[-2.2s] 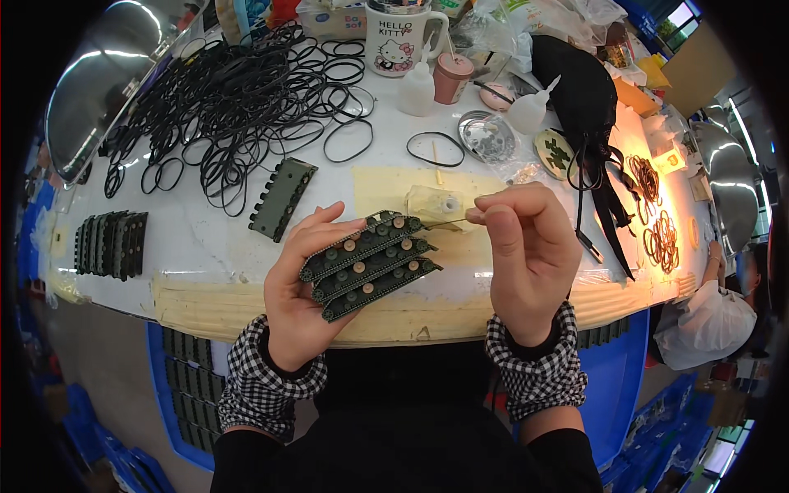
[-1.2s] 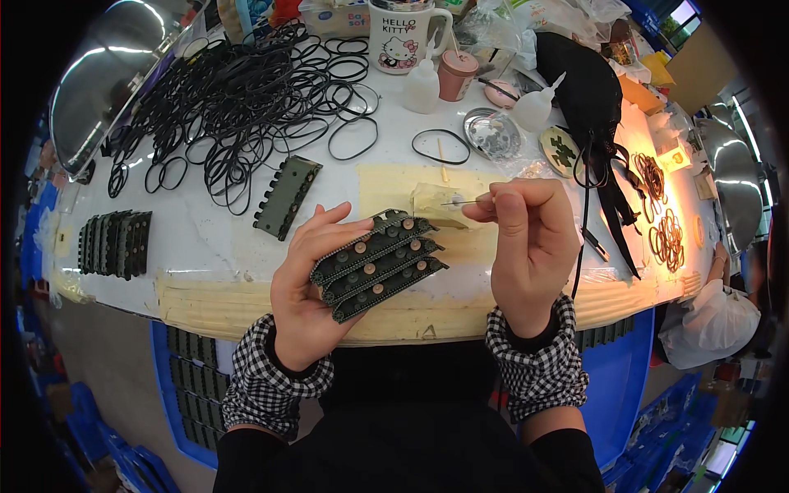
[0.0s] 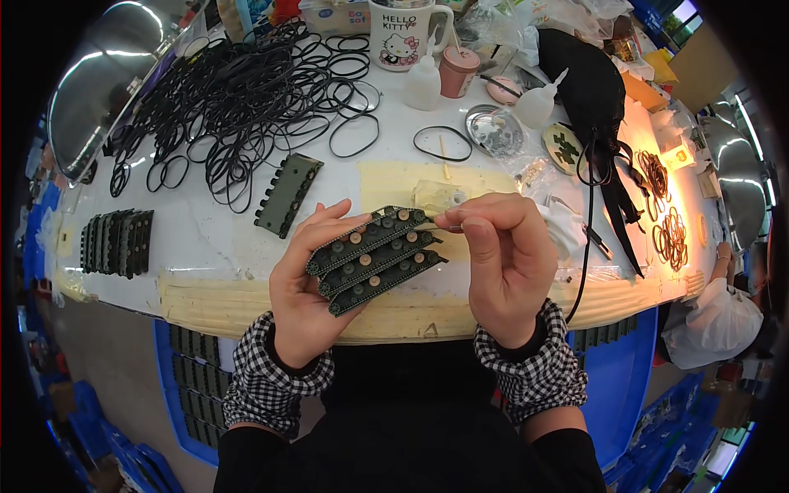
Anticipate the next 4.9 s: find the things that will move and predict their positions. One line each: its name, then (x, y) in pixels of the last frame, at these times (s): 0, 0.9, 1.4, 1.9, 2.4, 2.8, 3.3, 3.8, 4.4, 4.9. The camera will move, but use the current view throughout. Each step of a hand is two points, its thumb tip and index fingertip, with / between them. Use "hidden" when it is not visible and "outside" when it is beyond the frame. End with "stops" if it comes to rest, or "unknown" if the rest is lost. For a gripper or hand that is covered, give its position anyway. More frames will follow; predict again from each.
thin metal glue needle: (441, 228) (449, 242) (448, 240) (464, 211) (416, 217) (464, 197) (452, 236) (412, 230) (472, 198) (420, 245)
left hand: (381, 285)/(361, 227) (374, 284)/(352, 223) (373, 285)/(352, 221) (380, 287)/(360, 227) (387, 289)/(367, 233) (382, 290)/(362, 229) (380, 289)/(354, 217) (382, 291)/(352, 214) (377, 281)/(311, 190) (382, 281)/(312, 187)
right hand: (463, 217)/(462, 218) (468, 229)/(466, 227) (468, 226)/(472, 224) (480, 203)/(494, 201) (433, 210)/(441, 209) (486, 189)/(495, 192) (468, 220)/(476, 216) (435, 227)/(440, 222) (489, 196)/(498, 196) (433, 240)/(439, 237)

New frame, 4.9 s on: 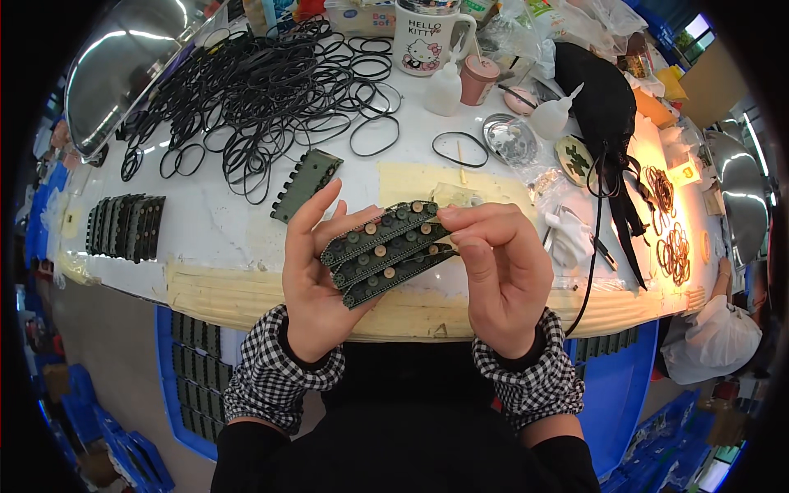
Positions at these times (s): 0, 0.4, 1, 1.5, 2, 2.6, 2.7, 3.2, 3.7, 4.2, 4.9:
thin metal glue needle: (439, 244) (456, 245) (455, 222) (400, 227) (492, 196) (407, 251) (405, 251) (434, 242) (493, 212) (410, 265) (501, 202)
left hand: (397, 279)/(335, 182) (398, 279)/(332, 183) (407, 286)/(347, 189) (409, 286)/(358, 205) (395, 282)/(347, 201) (405, 281)/(352, 201) (406, 282)/(352, 202) (405, 281)/(350, 200) (394, 275)/(338, 194) stops
right hand: (453, 240)/(458, 237) (466, 230)/(474, 229) (469, 225)/(482, 222) (419, 223)/(426, 223) (510, 189)/(522, 194) (422, 242)/(433, 238) (417, 241)/(430, 237) (449, 227)/(460, 224) (503, 213)/(516, 216) (419, 253)/(431, 248) (519, 196)/(527, 201)

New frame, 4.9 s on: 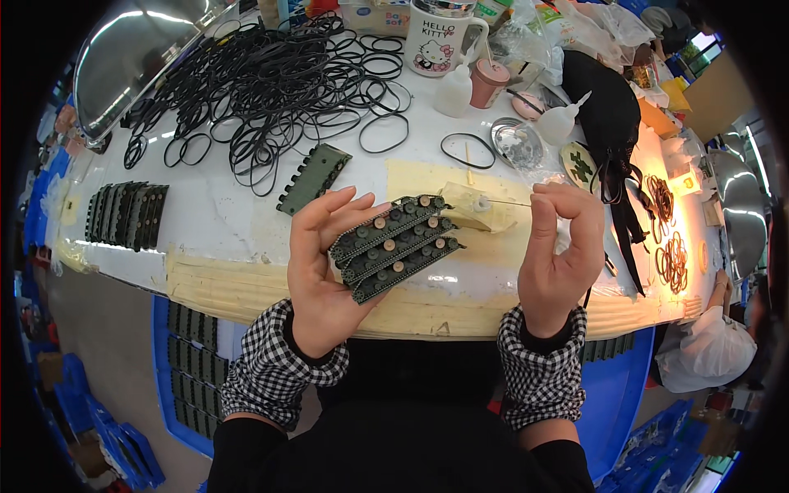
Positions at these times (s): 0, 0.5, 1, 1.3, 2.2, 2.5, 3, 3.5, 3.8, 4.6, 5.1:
stack of three green toy tank chassis: (393, 248) (403, 254) (398, 257) (401, 252) (396, 250) (394, 252) (394, 246) (396, 247) (394, 247) (398, 253) (423, 291)
thin metal glue needle: (509, 203) (430, 233) (395, 223) (447, 217) (409, 249) (401, 250) (501, 201) (439, 267) (408, 267) (493, 203) (416, 262)
left hand: (402, 273)/(349, 189) (412, 278)/(363, 196) (416, 279)/(367, 196) (413, 276)/(363, 196) (408, 274)/(359, 192) (413, 275)/(362, 194) (405, 271)/(350, 189) (407, 271)/(351, 188) (410, 274)/(354, 190) (406, 278)/(364, 217) (422, 328)/(412, 252)
right hand: (527, 198)/(535, 203) (449, 222)/(459, 222) (413, 220)/(422, 219) (472, 204)/(476, 205) (424, 239)/(435, 235) (409, 238)/(424, 236) (520, 194)/(528, 200) (451, 249)/(465, 245) (411, 255)/(427, 247) (513, 193)/(525, 199) (431, 253)/(439, 247)

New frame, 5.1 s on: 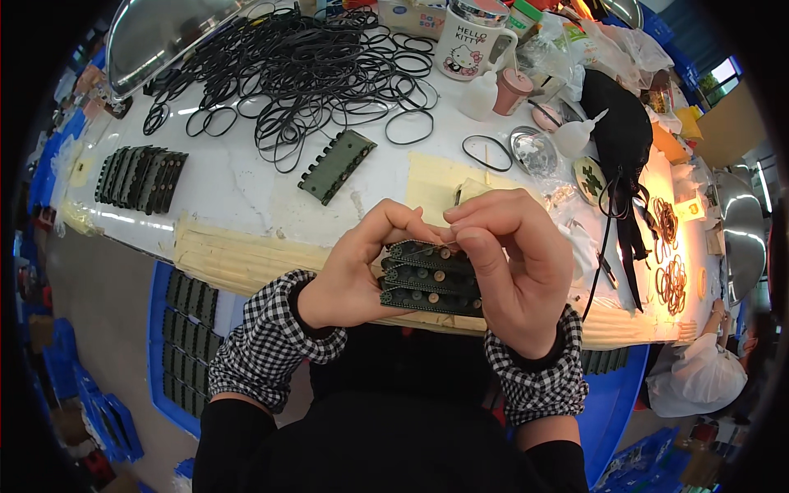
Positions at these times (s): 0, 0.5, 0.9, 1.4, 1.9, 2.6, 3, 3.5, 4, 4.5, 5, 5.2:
stack of three green toy tank chassis: (436, 277) (438, 276) (438, 278) (440, 278) (442, 277) (441, 277) (437, 275) (437, 275) (436, 269) (433, 260) (417, 278) (420, 276)
thin metal glue needle: (438, 243) (425, 246) (467, 221) (522, 199) (423, 268) (507, 205) (427, 286) (416, 291) (510, 203) (514, 204) stops
left hand: (432, 314)/(430, 239) (435, 307)/(428, 236) (434, 307)/(429, 238) (436, 309)/(428, 239) (437, 304)/(433, 235) (437, 308)/(426, 239) (432, 303)/(429, 235) (434, 303)/(430, 235) (428, 297)/(419, 228) (425, 283)/(411, 218) (408, 297)/(443, 212) (414, 301)/(445, 180)
right hand: (453, 235)/(461, 231) (438, 240)/(446, 228) (502, 211)/(504, 207) (535, 200)/(547, 205) (435, 263)/(448, 253) (525, 197)/(537, 200) (435, 280)/(449, 271) (424, 284)/(438, 272) (524, 198)/(537, 201) (466, 279)/(468, 196) (442, 286)/(464, 186) (432, 292)/(468, 179)

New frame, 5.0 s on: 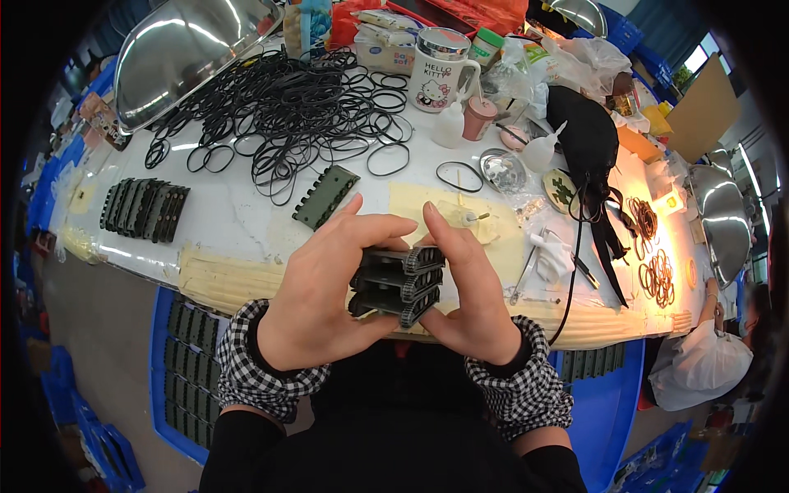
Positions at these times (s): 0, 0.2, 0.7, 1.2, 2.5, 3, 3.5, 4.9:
stack of three green toy tank chassis: (397, 285) (400, 283) (405, 253) (408, 273) (394, 258) (395, 258) (390, 255) (388, 251)
thin metal glue needle: (480, 217) (480, 217) (480, 217) (480, 217) (476, 225) (472, 219) (487, 216) (468, 237)
left hand: (391, 303)/(411, 224) (397, 306)/(410, 198) (408, 287)/(395, 221) (397, 308)/(391, 210) (377, 283)/(382, 227) (380, 283)/(383, 228) (380, 283)/(379, 225) (378, 274)/(374, 219)
right hand: (424, 296)/(429, 203) (415, 302)/(434, 198) (405, 297)/(464, 193) (434, 300)/(433, 231) (504, 220)/(500, 219) (499, 217)/(494, 216) (500, 218)/(505, 219) (487, 225)/(491, 230)

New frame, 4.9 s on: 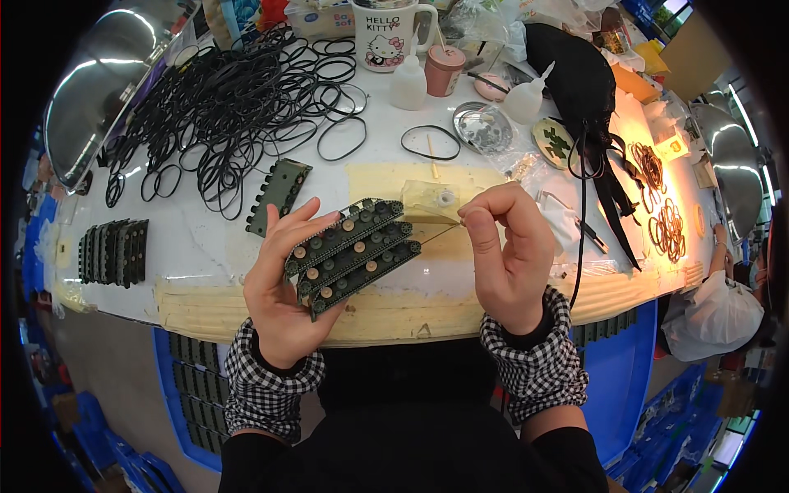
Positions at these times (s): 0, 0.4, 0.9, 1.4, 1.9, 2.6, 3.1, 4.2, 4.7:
stack of three green toy tank chassis: (353, 255) (354, 256) (362, 261) (365, 266) (367, 269) (363, 265) (363, 265) (358, 261) (359, 260)
thin metal glue needle: (441, 233) (457, 201) (458, 198) (452, 198) (436, 213) (459, 196) (433, 230) (434, 244) (465, 203)
left hand: (347, 282)/(328, 223) (349, 285)/(333, 225) (352, 292)/(342, 231) (351, 294)/(345, 236) (363, 292)/(349, 237) (363, 290)/(343, 233) (363, 292)/(342, 232) (347, 299)/(337, 230) (350, 295)/(335, 229)
right hand: (467, 208)/(473, 214) (480, 190)/(488, 196) (484, 187)/(492, 191) (475, 184)/(482, 186) (468, 199)/(461, 201) (480, 192)/(487, 193) (460, 216)/(456, 212) (462, 230)/(461, 229) (490, 201)/(492, 202)

